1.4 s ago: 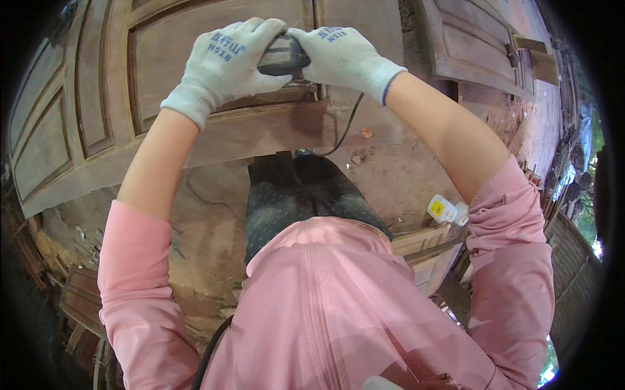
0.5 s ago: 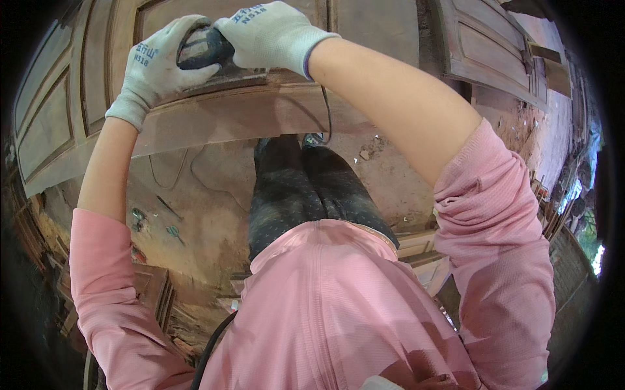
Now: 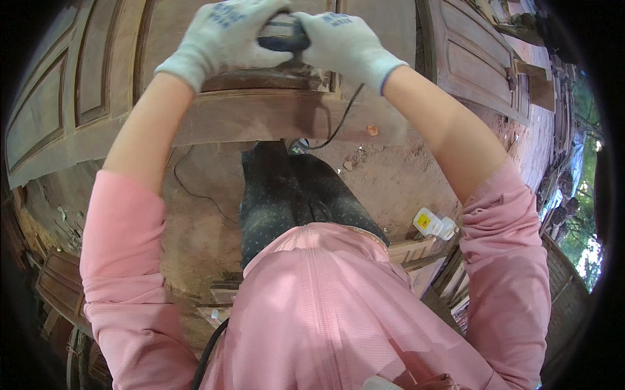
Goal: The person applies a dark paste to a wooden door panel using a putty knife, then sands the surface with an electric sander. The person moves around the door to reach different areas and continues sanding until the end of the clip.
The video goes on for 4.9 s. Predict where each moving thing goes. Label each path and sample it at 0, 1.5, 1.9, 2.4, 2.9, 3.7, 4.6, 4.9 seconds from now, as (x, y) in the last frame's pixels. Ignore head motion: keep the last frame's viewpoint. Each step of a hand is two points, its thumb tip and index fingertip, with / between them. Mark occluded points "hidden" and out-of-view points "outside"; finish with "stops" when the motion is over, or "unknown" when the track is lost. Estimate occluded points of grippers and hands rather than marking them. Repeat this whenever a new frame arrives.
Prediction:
blue electric sander: (283, 37) outside (363, 65) outside (375, 61) hidden (368, 61) (381, 6)
left hand: (283, 52)/(279, 9) outside (418, 71)/(425, 62) outside (417, 82)/(426, 71) unknown
right hand: (301, 44)/(294, 23) outside (371, 97)/(383, 77) outside (365, 107)/(390, 78) outside (362, 102)/(378, 85) (373, 45)/(387, 31)

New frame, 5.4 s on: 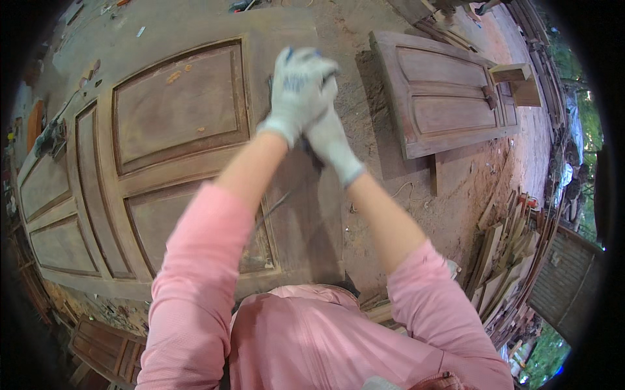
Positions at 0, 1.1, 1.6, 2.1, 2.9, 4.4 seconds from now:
blue electric sander: (298, 102) (320, 172) (322, 174) (328, 259) (306, 193) (293, 228)
left hand: (331, 81)/(335, 70) (352, 170)/(359, 156) (357, 173)/(364, 161) (355, 291)/(363, 279) (333, 190)/(336, 177) (302, 205)/(308, 193)
right hand: (297, 113)/(311, 93) (320, 188)/(336, 159) (324, 189)/(338, 158) (333, 288)/(339, 269) (300, 211)/(313, 178) (329, 323)/(332, 323)

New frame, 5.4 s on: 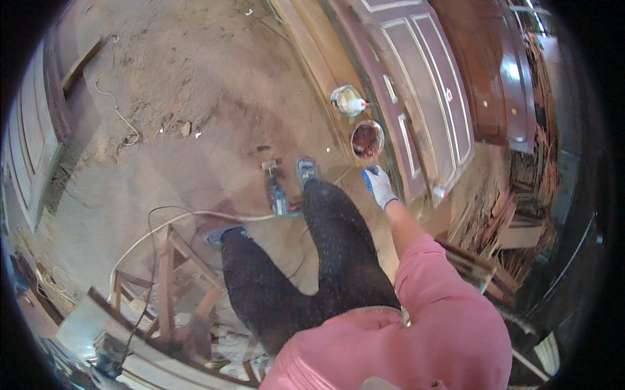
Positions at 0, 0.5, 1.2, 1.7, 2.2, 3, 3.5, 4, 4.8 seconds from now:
blue electric sander: (107, 355) (118, 358) (136, 363) (125, 358) (112, 361) (111, 364) (114, 364) (113, 364) (108, 361)
white glue bottle with red nozzle: (355, 104) (362, 103) (298, 120) (71, 236) (68, 279) (69, 303) (70, 303) (68, 301) (65, 295)
right hand: (364, 170)/(366, 169) (358, 103)/(372, 100) (300, 113)/(301, 106) (80, 273)/(61, 245) (74, 289)/(58, 278) (72, 307)/(64, 300) (73, 308)/(65, 300) (70, 306)/(63, 299) (69, 302)/(60, 293)

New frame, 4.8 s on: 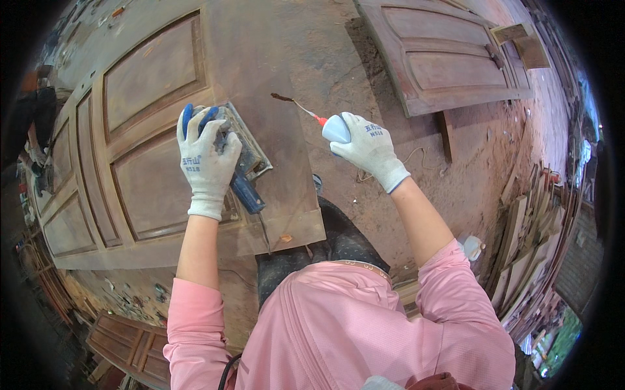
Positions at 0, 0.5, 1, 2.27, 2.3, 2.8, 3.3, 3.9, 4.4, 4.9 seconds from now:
blue electric sander: (242, 156) (242, 157) (239, 155) (244, 206) (246, 204) (263, 211) (229, 191) hidden hidden (239, 223)
white glue bottle with red nozzle: (337, 130) (337, 133) (353, 133) (338, 311) (338, 312) (333, 318) (342, 307) (334, 322) stops
left hand: (228, 135)/(224, 123) (228, 135)/(224, 124) (225, 135)/(221, 124) (250, 181)/(252, 170) (254, 180)/(256, 168) (275, 186)/(277, 176) (228, 165)/(232, 152) (261, 173)/(258, 151) (225, 178)/(216, 162) (225, 198)/(225, 192)
right hand: (333, 144)/(344, 123) (334, 148)/(344, 127) (342, 146)/(357, 122) (334, 301)/(350, 299) (333, 302)/(349, 301) (329, 308)/(343, 309) (339, 301)/(344, 304) (333, 320)/(331, 325) (320, 318)/(319, 317) (333, 274)/(339, 264)

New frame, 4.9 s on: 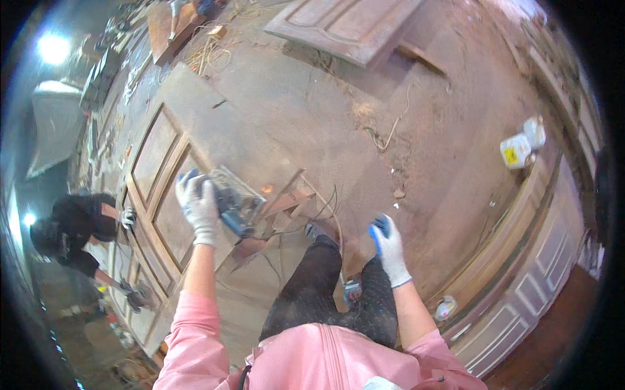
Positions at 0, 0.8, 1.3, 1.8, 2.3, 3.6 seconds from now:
blue electric sander: (230, 202) (248, 216) (239, 217) (280, 194) (263, 206) (265, 219)
left hand: (206, 182)/(205, 177) (253, 233)/(240, 200) (245, 231)/(230, 204) (295, 209)/(276, 180) (275, 222)/(254, 194) (278, 230)/(260, 208)
right hand: (371, 229)/(375, 217) (268, 221)/(259, 196) (255, 216)/(249, 205) (307, 192)/(297, 179) (283, 205)/(273, 193) (290, 217)/(289, 209)

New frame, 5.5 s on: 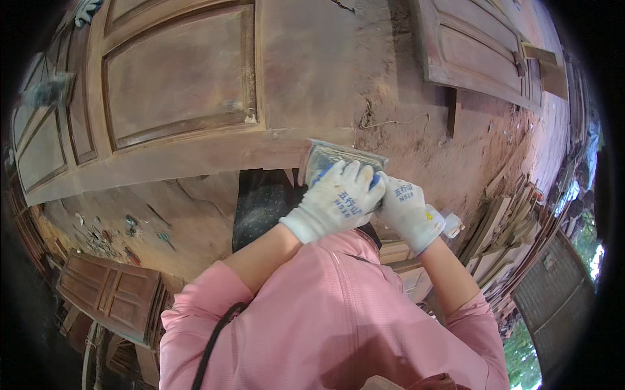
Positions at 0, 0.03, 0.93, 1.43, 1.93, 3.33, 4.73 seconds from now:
blue electric sander: (344, 174) (342, 172) (331, 158) (295, 153) (295, 20) (133, 84) outside
left hand: (364, 209)/(370, 181) (365, 209)/(371, 181) (361, 191)/(367, 164) (318, 197)/(329, 172) (242, 97)/(210, 64) (133, 72)/(113, 53) outside
right hand: (370, 196)/(371, 182) (371, 196)/(373, 182) (367, 178)/(371, 165) (313, 188)/(321, 169) (297, 40)/(318, 14) (152, 94)/(159, 66) outside

